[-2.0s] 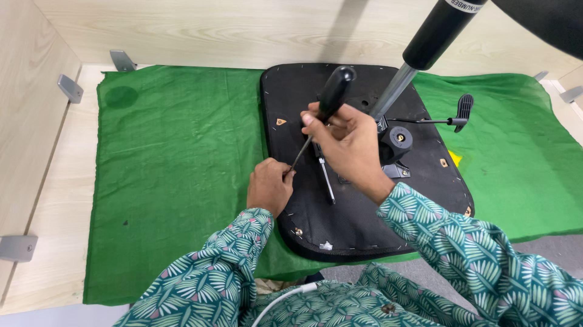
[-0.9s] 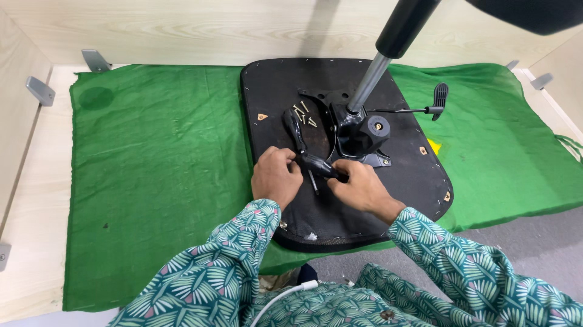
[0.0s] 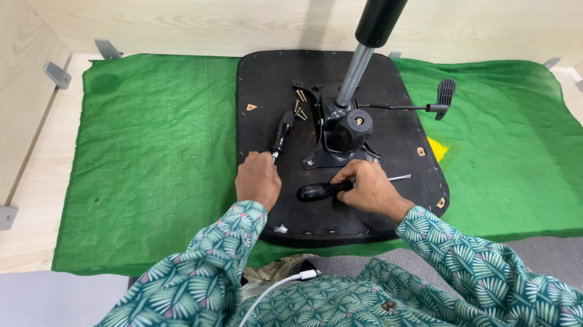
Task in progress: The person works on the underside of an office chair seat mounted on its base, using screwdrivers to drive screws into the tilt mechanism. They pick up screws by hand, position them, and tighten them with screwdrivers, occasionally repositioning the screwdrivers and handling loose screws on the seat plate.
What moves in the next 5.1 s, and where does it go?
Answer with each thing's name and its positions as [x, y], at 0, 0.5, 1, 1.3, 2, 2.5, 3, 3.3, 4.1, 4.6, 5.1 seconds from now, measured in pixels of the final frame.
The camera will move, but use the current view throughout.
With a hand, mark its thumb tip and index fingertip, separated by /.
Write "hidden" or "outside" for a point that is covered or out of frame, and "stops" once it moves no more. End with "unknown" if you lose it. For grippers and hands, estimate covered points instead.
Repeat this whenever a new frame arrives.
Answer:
flat screwdriver with smooth black handle: [350, 186] [359, 184] [359, 178] [358, 169] stops
screwdriver with ribbed black handle: [278, 147] [284, 186] [300, 178] [306, 167] stops
left hand: [273, 164]/[269, 167] [264, 199]/[266, 195] [277, 186]/[281, 180] [292, 174]/[287, 169] [299, 109]/[297, 103] [300, 108]/[304, 100] [298, 120]/[296, 115] [295, 125]/[293, 120] [292, 139]/[291, 133] [289, 140]/[286, 136] [281, 132]/[282, 132]
right hand: [341, 195]/[332, 182] [354, 195]/[346, 184] [351, 187]/[351, 172] [343, 173]/[343, 156] [320, 87]/[314, 83] [320, 100]/[304, 89] [299, 93]/[295, 88] [293, 105]/[291, 100] [298, 130]/[295, 117] [303, 120]/[298, 107] [303, 140]/[297, 126]

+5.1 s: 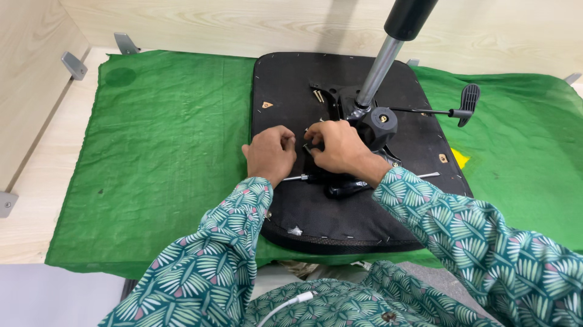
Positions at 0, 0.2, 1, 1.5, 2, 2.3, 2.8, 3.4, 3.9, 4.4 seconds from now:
brass screw: [307, 147] [305, 148] [318, 172] [338, 180] [387, 168] [425, 171] [458, 208] [459, 208] [460, 211] [464, 206]
left hand: [291, 142]/[292, 142] [298, 142]/[293, 141] [317, 170]/[311, 166] [341, 183]/[339, 178] [393, 172]/[388, 166] [429, 175]/[425, 171] [457, 211]/[452, 206] [460, 210]/[456, 209] [469, 215]/[463, 209] [469, 220]/[461, 209]
right hand: [313, 151]/[307, 137] [314, 159]/[312, 145] [328, 192]/[323, 176] [344, 181]/[339, 180] [394, 168]/[387, 169] [430, 169]/[422, 172] [464, 207]/[454, 208] [465, 211]/[458, 210] [465, 211]/[458, 209] [471, 209]/[459, 199]

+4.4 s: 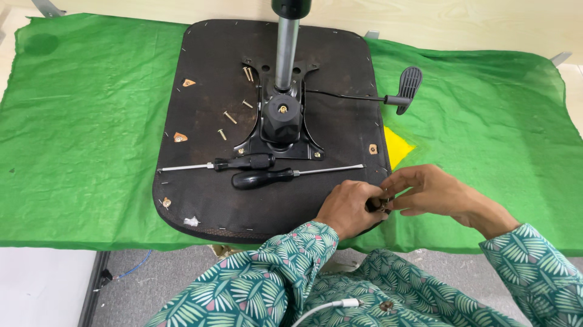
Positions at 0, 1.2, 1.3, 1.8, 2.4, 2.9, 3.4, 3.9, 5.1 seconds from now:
brass screw: [222, 134] [229, 131] [231, 133] [229, 137] [232, 145] [308, 149] [367, 144] [376, 147] [377, 144]
left hand: [385, 217]/[382, 204] [229, 137]/[218, 126] [229, 139]/[220, 127] [227, 141]/[223, 132] [222, 154]/[220, 136] [308, 154]/[304, 145] [368, 146]/[366, 141] [377, 148]/[376, 145] [383, 148]/[380, 140]
right hand: [389, 205]/[385, 193] [229, 141]/[231, 127] [231, 142]/[231, 126] [230, 144]/[228, 135] [235, 148]/[234, 148] [315, 147]/[310, 152] [374, 142]/[369, 144] [383, 145]/[378, 147] [386, 141]/[382, 143]

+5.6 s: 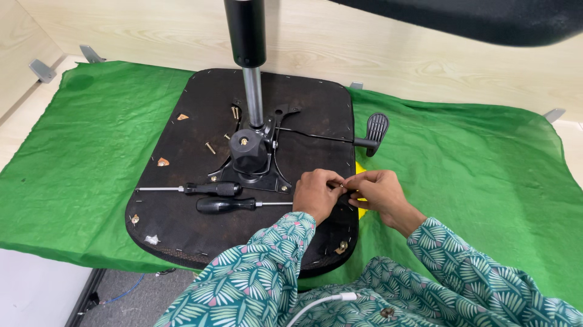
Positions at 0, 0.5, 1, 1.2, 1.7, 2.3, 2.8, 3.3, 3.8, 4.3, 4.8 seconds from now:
left hand: [345, 187]/[344, 183] [345, 187]/[342, 184] [342, 186]/[342, 184] [345, 185]/[341, 183] [345, 188]/[339, 182] [345, 188]/[338, 186] [342, 187]/[342, 183] [344, 186]/[341, 184] [344, 189]/[339, 181] [310, 190]/[310, 181] [248, 185]/[247, 183]
right hand: [350, 183]/[345, 185] [348, 183]/[347, 182] [347, 183]/[347, 181] [347, 181]/[346, 181] [348, 183]/[346, 183] [346, 183]/[346, 184] [348, 182]/[345, 183] [350, 182]/[346, 184] [349, 182]/[346, 183] [319, 181]/[318, 178] [258, 179]/[258, 178]

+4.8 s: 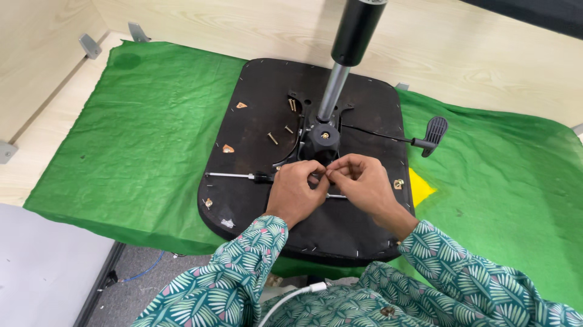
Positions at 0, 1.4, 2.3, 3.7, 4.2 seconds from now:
brass screw: [289, 130] hidden [304, 151] [427, 141] [434, 118]
left hand: [328, 178]/[325, 175] [286, 138]/[289, 136] [302, 157]/[300, 151] [428, 143]/[419, 140] [435, 120]/[430, 117]
right hand: [331, 173]/[329, 171] [289, 180]/[290, 168] [311, 175]/[314, 169] [428, 148]/[419, 147] [435, 119]/[428, 119]

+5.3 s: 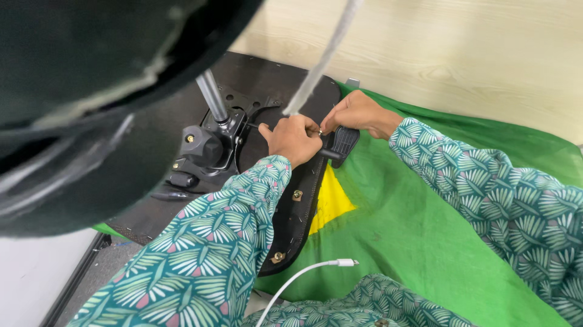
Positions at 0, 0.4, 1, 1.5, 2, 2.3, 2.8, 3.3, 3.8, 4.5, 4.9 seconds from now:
brass screw: [321, 133] [319, 140] [318, 143] stops
left hand: [313, 140]/[317, 138] [317, 140]/[313, 134] [315, 141]/[313, 137] [320, 144]/[306, 133] [314, 142]/[310, 135] [316, 138]/[307, 131] [318, 145]/[309, 136] stops
right hand: [330, 128]/[326, 128] [325, 135]/[329, 135] [321, 138]/[323, 139] [322, 139]/[320, 139] [320, 138]/[320, 139] [322, 138]/[321, 141] [324, 140]/[322, 139] [322, 140]/[320, 140] [319, 140]/[322, 142] [321, 138]/[320, 140] [322, 136]/[319, 138]

